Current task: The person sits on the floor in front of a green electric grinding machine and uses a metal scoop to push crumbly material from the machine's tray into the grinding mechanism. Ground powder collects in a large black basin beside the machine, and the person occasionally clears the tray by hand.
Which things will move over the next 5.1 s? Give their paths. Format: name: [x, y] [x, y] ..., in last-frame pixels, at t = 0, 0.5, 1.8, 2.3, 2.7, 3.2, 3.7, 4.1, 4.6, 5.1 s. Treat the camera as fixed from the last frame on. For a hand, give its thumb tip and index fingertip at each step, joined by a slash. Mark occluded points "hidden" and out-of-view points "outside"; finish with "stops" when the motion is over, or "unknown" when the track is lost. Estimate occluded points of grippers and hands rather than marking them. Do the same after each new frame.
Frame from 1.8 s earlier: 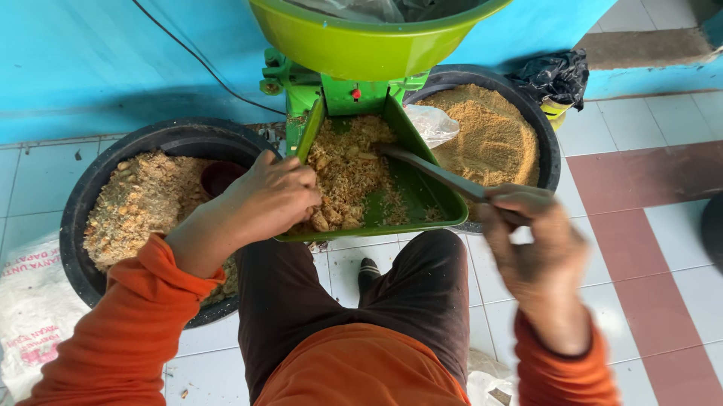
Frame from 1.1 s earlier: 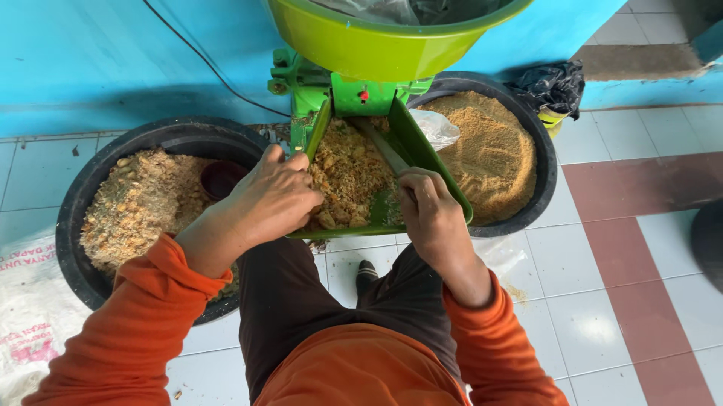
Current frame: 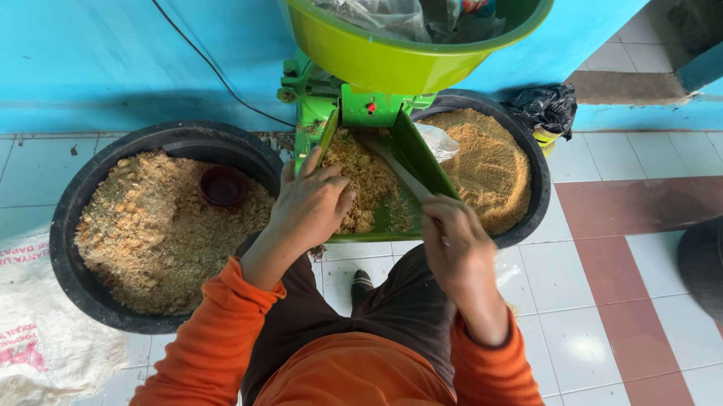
long wooden spatula: [407, 178] [464, 206] [393, 176] [407, 171] [437, 183] [432, 176] [439, 203] [402, 166] [414, 164] [437, 176]
left hand: [348, 194]/[343, 182] [350, 204]/[350, 198] [350, 197]/[346, 190] [356, 209]/[352, 197] [339, 229]/[345, 217] [332, 215]/[335, 214] [351, 165]/[341, 164] [341, 186]/[338, 171] [346, 187]/[344, 175] [314, 167]/[319, 145]
right hand: [426, 217]/[431, 210] [533, 253]/[543, 238] [406, 222]/[413, 216] [424, 207]/[428, 200] [466, 226]/[471, 218] [468, 214]/[474, 208] [500, 257]/[507, 245] [416, 206]/[420, 197] [434, 200]/[440, 193] [510, 211]/[515, 208]

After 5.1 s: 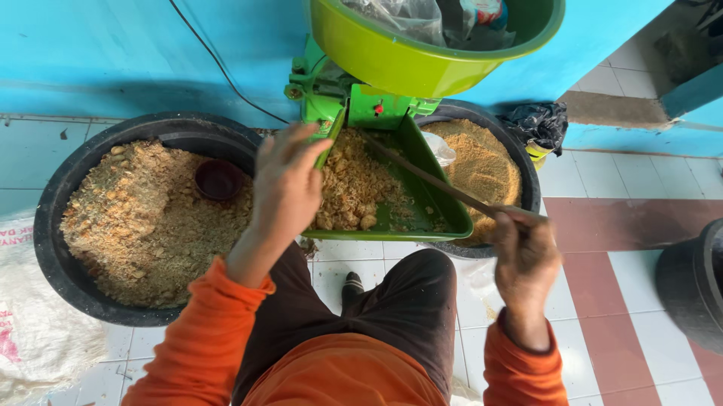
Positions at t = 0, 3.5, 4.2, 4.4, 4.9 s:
long wooden spatula: [435, 182] [395, 152] stops
left hand: [319, 163]/[326, 142] [250, 320]/[249, 321] [308, 110]/[375, 122] [324, 112]/[369, 114] [520, 297]/[519, 264]
right hand: [507, 217]/[512, 214] [443, 333]/[441, 342] [400, 163]/[408, 122] [386, 159]/[384, 136] [486, 93]/[489, 92]

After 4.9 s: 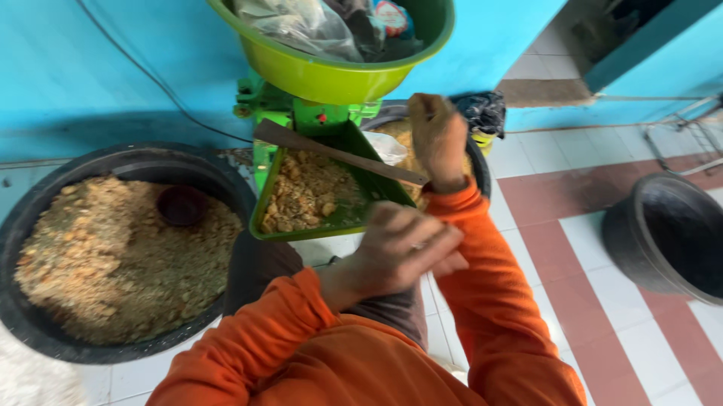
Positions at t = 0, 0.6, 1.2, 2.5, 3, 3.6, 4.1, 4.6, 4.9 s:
left hand: [460, 264]/[454, 236] [478, 293]/[480, 278] [457, 323]/[477, 302] [130, 115]/[109, 117] [141, 154]/[112, 135] [178, 169]/[160, 161] [174, 167]/[172, 143] [114, 99]/[80, 84] [123, 121]/[126, 121]
right hand: [412, 94]/[417, 92] [559, 86]/[530, 88] [567, 57]/[588, 45] [168, 214]/[164, 213] [144, 326]/[126, 301] [161, 239]/[156, 227] [161, 217]/[158, 212] [167, 238]/[163, 227] [183, 169]/[183, 166]

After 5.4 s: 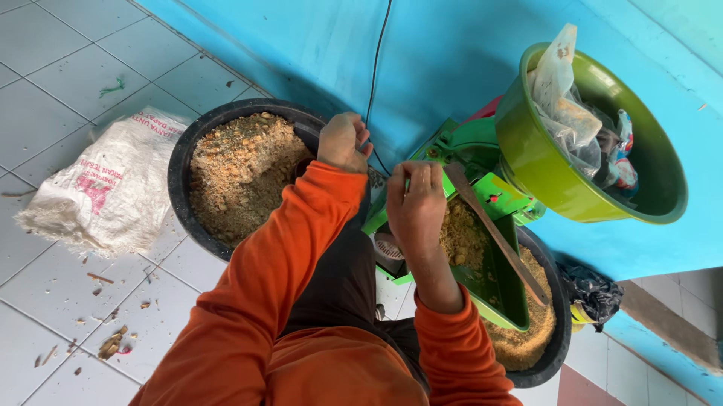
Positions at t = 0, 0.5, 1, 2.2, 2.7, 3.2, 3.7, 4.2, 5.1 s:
long wooden spatula: [496, 235] [496, 235] [496, 235] [496, 235] [496, 235] [496, 235] [474, 238] [482, 224] [490, 259]
left hand: [356, 110]/[354, 115] [318, 115]/[324, 60] [351, 127]/[350, 97] [556, 194]/[549, 178] outside outside [592, 242]/[601, 212] [439, 245]/[442, 223] [428, 237]/[432, 220]
right hand: [399, 165]/[403, 168] [244, 259]/[251, 255] [345, 180]/[355, 169] [421, 264]/[424, 256] [435, 317]/[423, 319] [417, 300]/[405, 298] [397, 313]/[392, 299] [510, 286]/[517, 271] [503, 300]/[509, 296]

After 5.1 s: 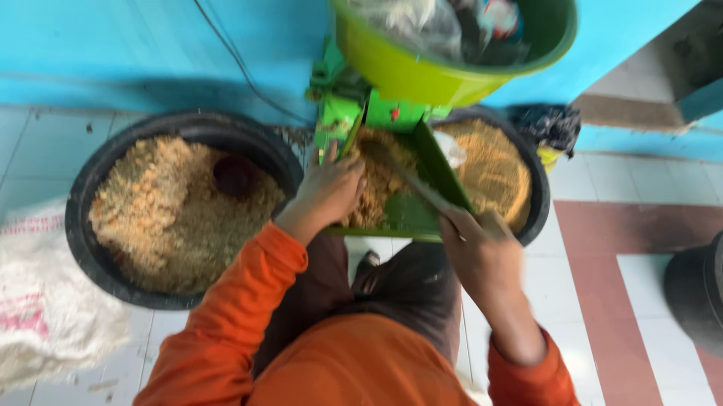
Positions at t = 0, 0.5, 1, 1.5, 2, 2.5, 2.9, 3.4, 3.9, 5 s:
long wooden spatula: [417, 184] [458, 206] [435, 198] [413, 168] [409, 181] [441, 189] [436, 181] [410, 190] [413, 181] [501, 243]
left hand: [361, 182]/[358, 162] [360, 187]/[357, 169] [357, 186]/[358, 165] [365, 182]/[355, 163] [363, 184]/[350, 177] [364, 188]/[351, 182] [360, 189]/[349, 185] [361, 188]/[347, 185] [357, 190]/[351, 179] [333, 209]/[325, 188]
right hand: [448, 216]/[452, 209] [499, 254]/[507, 244] [458, 230]/[470, 230] [427, 194]/[436, 193] [423, 221]/[430, 213] [464, 229]/[469, 224] [462, 213]/[467, 207] [430, 222]/[436, 214] [420, 213]/[427, 205] [570, 296]/[574, 274]

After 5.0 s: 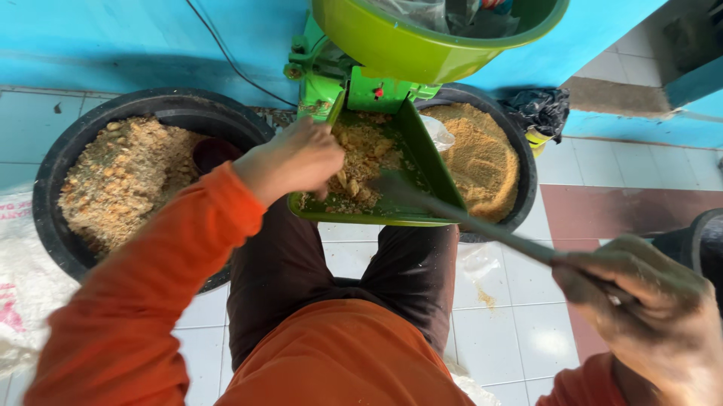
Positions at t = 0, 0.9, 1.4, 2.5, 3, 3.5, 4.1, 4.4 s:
long wooden spatula: [486, 228] [412, 188] [406, 185] [402, 126] [399, 145] [391, 161] [390, 160] [419, 173]
left hand: [316, 194]/[308, 172] [337, 180]/[332, 173] [338, 179]/[336, 164] [335, 180]/[337, 161] [333, 180]/[334, 163] stops
right hand: [554, 281]/[558, 259] [429, 216]/[435, 211] [418, 205]/[424, 205] [424, 117]/[440, 125] [417, 150]/[437, 166] [411, 177]/[424, 198] [402, 188]/[408, 186] [439, 207]/[447, 202]

